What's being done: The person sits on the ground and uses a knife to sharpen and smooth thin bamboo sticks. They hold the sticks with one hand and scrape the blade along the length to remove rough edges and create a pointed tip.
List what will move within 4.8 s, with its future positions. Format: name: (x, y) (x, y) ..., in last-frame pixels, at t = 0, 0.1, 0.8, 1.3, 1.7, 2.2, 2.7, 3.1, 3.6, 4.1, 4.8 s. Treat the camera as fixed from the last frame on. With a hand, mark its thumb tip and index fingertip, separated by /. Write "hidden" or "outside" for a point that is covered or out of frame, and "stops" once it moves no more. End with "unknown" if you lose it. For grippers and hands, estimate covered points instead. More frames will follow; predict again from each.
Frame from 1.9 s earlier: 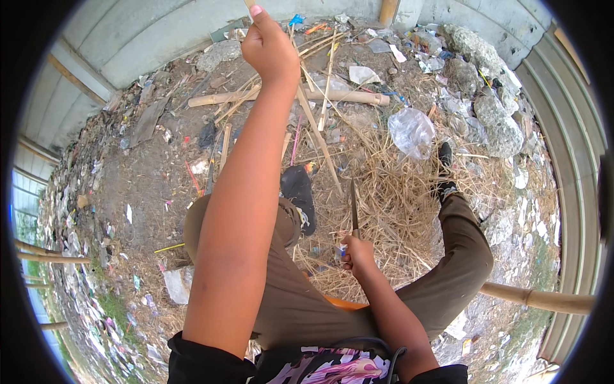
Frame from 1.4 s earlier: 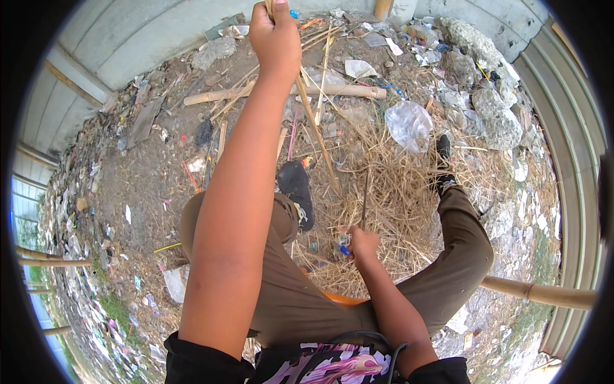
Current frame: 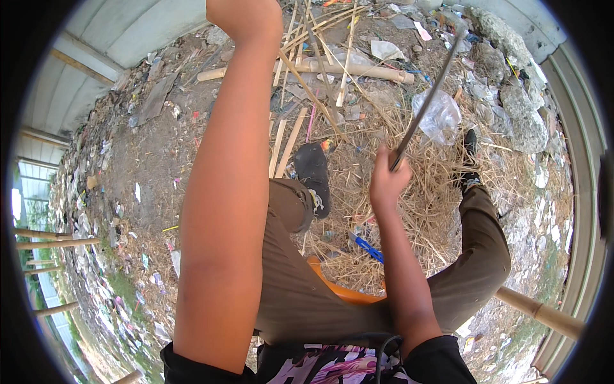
thin bamboo strip: (288, 63) (300, 58) outside (324, 52) stops
machete with wooden handle: (422, 110) (368, 180) (409, 142) (388, 144) (396, 179) hidden hidden hidden hidden (398, 192) (398, 192)
blue utility knife: (369, 250) (369, 250) (369, 250) (369, 250) (369, 250) hidden hidden hidden hidden (420, 213) hidden
wide split bamboo slat: (277, 149) (277, 149) (277, 149) (277, 149) (277, 149) (277, 149) (243, 211) (235, 213) (211, 187) (208, 138) (486, 99)
right hand: (379, 154)/(379, 172) (362, 188)/(363, 197) (394, 169)/(395, 182) (376, 173)/(378, 185) (386, 207)/(390, 214) (391, 207)/(388, 210) (390, 215)/(397, 216) (380, 233)/(386, 228) (375, 244)/(376, 237) (421, 211)/(422, 206) (574, 116)/(565, 113)

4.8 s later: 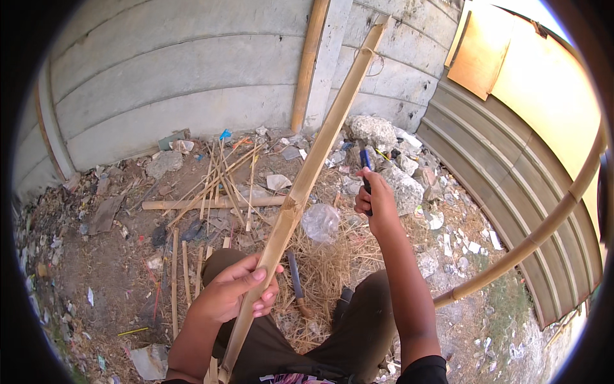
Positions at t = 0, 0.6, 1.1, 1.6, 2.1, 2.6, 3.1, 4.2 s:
blue utility knife: (366, 175) (363, 195) (354, 200) (328, 241) (310, 255) (327, 243) (393, 208) (388, 219)
wide split bamboo slat: (293, 206) (297, 222) (310, 246) (296, 254) (287, 263) (299, 267) (330, 294) (322, 294)
left hand: (261, 270)/(278, 274) (274, 275)/(280, 290) (299, 254)/(304, 255) (292, 255)/(295, 256) (298, 262)/(295, 266) (312, 272)/(307, 274) (340, 306)/(321, 314) (334, 305)/(325, 309)
right hand: (363, 178)/(360, 179) (349, 197)/(347, 209) (334, 207)/(338, 212) (321, 247)/(321, 243) (304, 254)/(312, 257) (329, 226)/(333, 240) (389, 204)/(387, 219) (375, 215)/(377, 228)

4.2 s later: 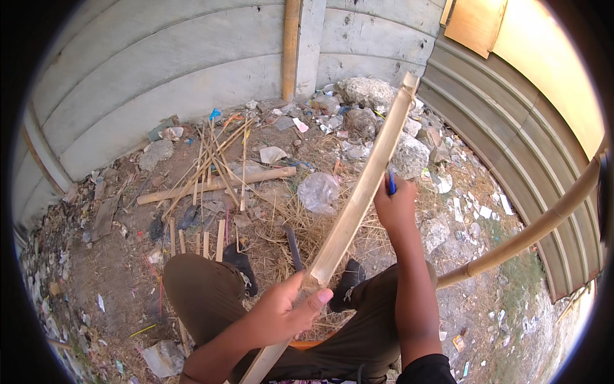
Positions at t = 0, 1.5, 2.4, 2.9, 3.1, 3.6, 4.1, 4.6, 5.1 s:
blue utility knife: (391, 182) (337, 324) (323, 327) (329, 322) (324, 324) (329, 325) (338, 315) (353, 289) (337, 304)
wide split bamboo slat: (319, 275) (317, 321) (301, 330) (286, 346) (278, 352) (276, 354) (287, 346) (299, 318) (315, 309)
left hand: (327, 292)/(319, 295) (316, 321)/(316, 339) (296, 331)/(297, 349) (264, 368)/(266, 383) (248, 378)/outside outside (246, 382)/outside (296, 317)/(300, 337) (310, 300)/(318, 321)
right hand: (375, 180)/(380, 194) (335, 330)/(349, 329) (320, 332)/(338, 329) (324, 329)/(340, 327) (320, 330)/(339, 328) (322, 329)/(341, 329) (339, 320)/(353, 327) (348, 296)/(360, 303) (331, 309)/(347, 310)

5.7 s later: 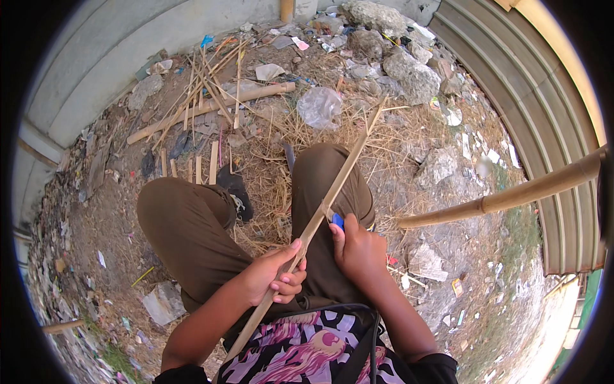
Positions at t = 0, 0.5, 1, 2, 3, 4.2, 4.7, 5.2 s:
blue utility knife: (338, 221) (332, 223) (348, 224) (355, 163) (388, 152) (343, 232) (374, 212) (400, 186)
wide split bamboo slat: (303, 242) (285, 263) (287, 271) (280, 267) (269, 273) (314, 237) (322, 249) (323, 253)
left hand: (292, 242)/(301, 269) (272, 267)/(278, 296) (298, 285)/(294, 289) (290, 290)/(288, 270) (278, 302)/(272, 292) (325, 259)/(314, 244) (328, 266)/(313, 255) (330, 276)/(314, 266)
right hand: (334, 225)/(350, 231) (327, 228)/(346, 233) (341, 227)/(352, 227) (351, 173)/(356, 176) (377, 152)/(376, 164) (335, 212)/(342, 220) (363, 203)/(371, 216) (394, 184)/(396, 184)

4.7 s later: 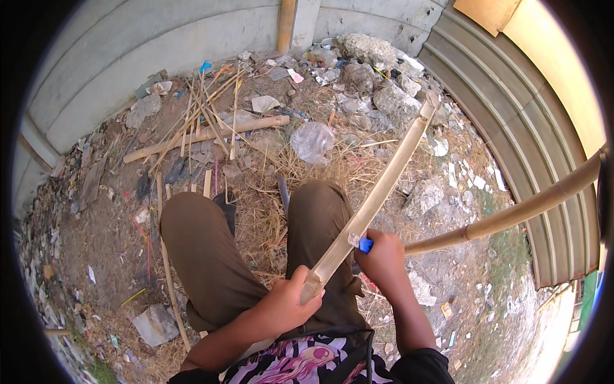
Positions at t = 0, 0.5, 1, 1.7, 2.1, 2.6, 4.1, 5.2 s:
blue utility knife: (365, 245) (389, 220) (427, 187) (357, 207) (411, 187) (371, 214) (391, 194) (368, 245)
wide split bamboo slat: (318, 278) (319, 283) (322, 291) (301, 271) (317, 283) (308, 278) (311, 279) (316, 279)
left hand: (323, 294)/(309, 285) (326, 303)/(310, 294) (326, 308)/(312, 299) (312, 287)/(301, 277) (323, 301)/(311, 291) (320, 300)/(306, 288) (318, 297)/(302, 289) (319, 299)/(312, 294)
right hand: (355, 236)/(362, 248) (383, 219)/(385, 218) (408, 192)/(411, 202) (352, 210)/(356, 206) (393, 190)/(393, 202) (372, 210)/(377, 217) (388, 201)/(392, 206) (362, 235)/(368, 241)

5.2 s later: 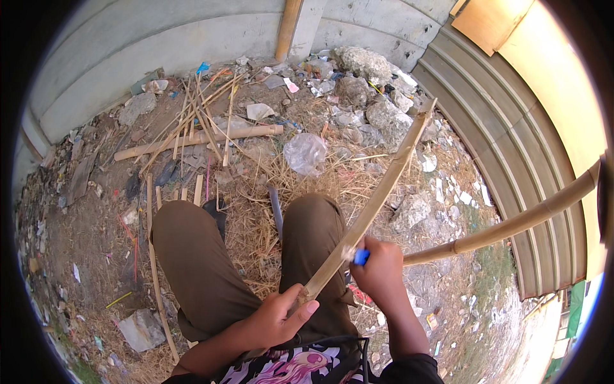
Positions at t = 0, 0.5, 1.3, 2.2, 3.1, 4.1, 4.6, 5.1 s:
blue utility knife: (361, 257) (366, 269) (370, 246) (337, 286) (318, 260) (252, 207) (245, 225) (225, 229)
wide split bamboo slat: (312, 290) (313, 299) (315, 297) (313, 280) (295, 262) (168, 186) (199, 129) (172, 172)
left hand: (315, 310)/(307, 305) (319, 323)/(314, 311) (319, 314)/(314, 301) (319, 292)/(311, 279) (298, 282)/(294, 272) (173, 239)/(184, 171) (165, 69)/(199, 92) (101, 131)/(151, 137)
right hand: (355, 248)/(361, 253) (352, 254)/(353, 268) (361, 240)/(365, 250) (331, 293)/(348, 293) (307, 268)/(330, 267) (238, 170)/(233, 179) (243, 223)/(238, 236) (232, 233)/(233, 245)

